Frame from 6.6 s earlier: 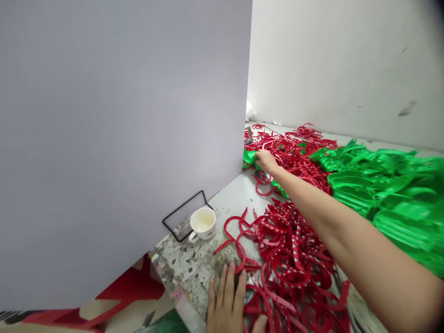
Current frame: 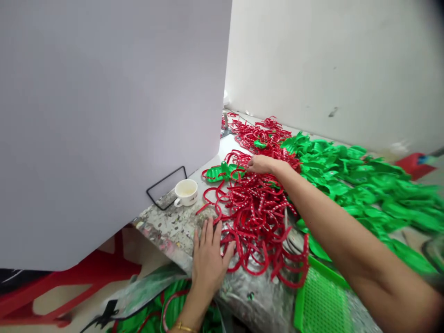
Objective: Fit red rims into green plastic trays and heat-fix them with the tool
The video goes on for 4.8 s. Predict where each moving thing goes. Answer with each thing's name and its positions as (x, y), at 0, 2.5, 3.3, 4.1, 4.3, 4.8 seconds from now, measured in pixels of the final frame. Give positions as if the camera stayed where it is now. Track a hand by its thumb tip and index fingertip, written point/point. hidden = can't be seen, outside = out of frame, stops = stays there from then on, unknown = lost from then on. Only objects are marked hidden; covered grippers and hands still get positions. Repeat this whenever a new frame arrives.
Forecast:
green plastic tray: (235, 172) (223, 166) outside outside outside outside
left hand: (229, 244)/(222, 222) (218, 160)/(216, 153) outside outside outside outside

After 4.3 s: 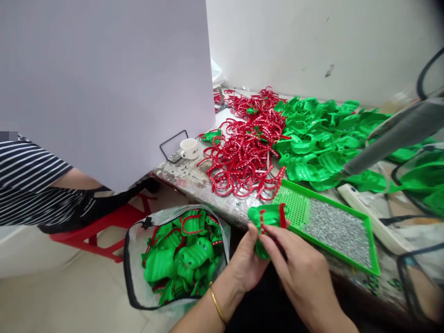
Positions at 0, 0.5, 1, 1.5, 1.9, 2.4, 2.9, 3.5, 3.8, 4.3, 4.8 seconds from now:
green plastic tray: (266, 225) (263, 227) (270, 228) (272, 229) (274, 230) (274, 227) (275, 229) (271, 242) (272, 249) (290, 262) (288, 249)
red U-shaped rim: (273, 220) (266, 242) (274, 242) (277, 251) (278, 254) (278, 244) (279, 243) (273, 263) (272, 272) (291, 285) (290, 270)
gray suspended electric tool: (388, 142) (388, 142) (388, 142) (388, 142) (388, 142) (388, 142) (388, 142) (388, 142) (388, 142) (388, 142) (373, 140)
left hand: (251, 222)/(279, 222) (244, 217)/(273, 216) (253, 219)/(280, 216) (255, 221)/(278, 214) (258, 223)/(282, 216) (290, 257)/(289, 228) (289, 258)/(287, 231) (265, 240)/(289, 235) (261, 245)/(286, 241) (280, 257)/(310, 263) (280, 244)/(306, 250)
right hand: (268, 243)/(267, 231) (288, 231)/(285, 222) (292, 228)/(289, 227) (290, 232)/(288, 234) (289, 234)/(287, 236) (289, 236)/(289, 238) (289, 240)/(289, 241) (291, 246)/(297, 233) (290, 254)/(292, 230) (390, 166)/(432, 150) (345, 144)/(338, 142)

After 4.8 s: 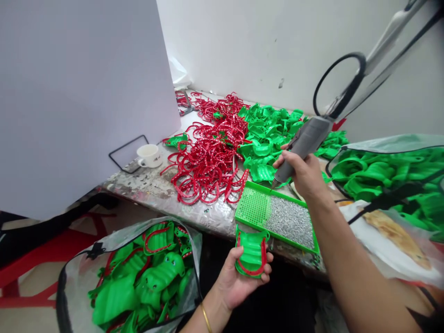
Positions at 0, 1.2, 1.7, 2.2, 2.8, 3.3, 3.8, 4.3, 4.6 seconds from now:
gray suspended electric tool: (302, 148) (274, 165) (273, 164) (282, 160) (312, 200) (310, 206) (311, 211) (277, 159) (273, 161)
left hand: (243, 247)/(266, 247) (241, 240)/(266, 243) (241, 240)/(266, 243) (242, 239)/(266, 243) (245, 239)/(266, 241) (245, 240)/(266, 241) (243, 240)/(266, 244) stops
right hand: (285, 151)/(282, 149) (258, 164)/(258, 168) (258, 164)/(258, 167) (264, 160)/(264, 163) (279, 202)/(280, 200) (277, 207)/(279, 206) (279, 209)/(281, 207) (261, 160)/(262, 163) (258, 162)/(259, 165)

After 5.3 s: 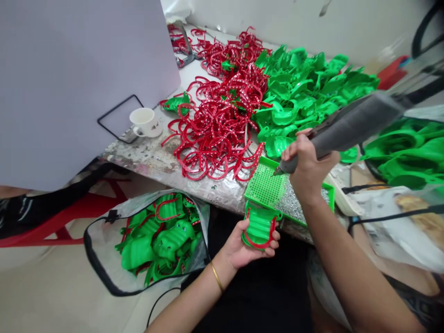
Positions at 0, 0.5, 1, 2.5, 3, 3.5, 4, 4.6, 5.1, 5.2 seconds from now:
green plastic tray: (260, 227) (259, 229) (258, 230) (259, 228) (254, 227) (247, 227) (240, 223) stops
red U-shaped rim: (260, 244) (259, 246) (258, 245) (259, 246) (255, 246) (247, 245) (241, 241) stops
gray suspended electric tool: (336, 134) (316, 184) (308, 188) (287, 160) (288, 163) (307, 160) (291, 160) (289, 164) (300, 160) (291, 160)
left hand: (250, 220)/(277, 225) (251, 222)/(270, 225) (250, 223)/(267, 225) (250, 225)/(274, 226) (245, 225)/(271, 225) (237, 222)/(263, 222) (231, 217)/(255, 217) (231, 219)/(255, 218) stops
right hand: (299, 136)/(298, 138) (271, 185)/(273, 182) (262, 189)/(266, 187) (260, 164)/(261, 162) (262, 164)/(264, 161) (272, 163)/(273, 160) (261, 164)/(262, 163) (260, 166)/(262, 165) (265, 162)/(267, 159) (261, 162)/(262, 161)

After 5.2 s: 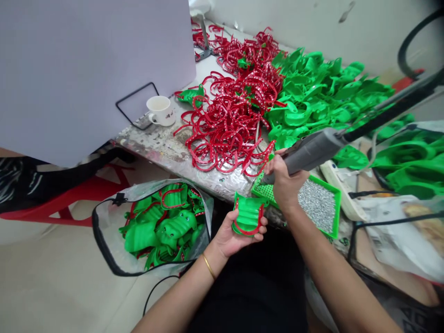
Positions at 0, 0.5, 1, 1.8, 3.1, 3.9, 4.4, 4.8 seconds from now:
green plastic tray: (248, 215) (250, 214) (250, 214) (249, 214) (251, 216) (251, 217) (252, 218) (197, 222)
red U-shaped rim: (248, 231) (249, 231) (249, 231) (249, 230) (250, 233) (250, 233) (252, 234) (198, 241)
gray suspended electric tool: (307, 154) (302, 156) (306, 157) (342, 171) (326, 217) (326, 237) (330, 241) hidden
left hand: (240, 211)/(263, 212) (240, 212)/(262, 212) (240, 212)/(263, 212) (240, 212)/(263, 212) (245, 214)/(257, 212) (246, 214)/(260, 212) (247, 214)/(261, 211) (190, 235)/(199, 219)
right hand: (276, 155)/(277, 154) (273, 158)/(274, 157) (275, 157)/(276, 156) (292, 167)/(298, 166) (271, 212)/(275, 207) (275, 219)/(279, 219) (280, 222)/(286, 219) unknown

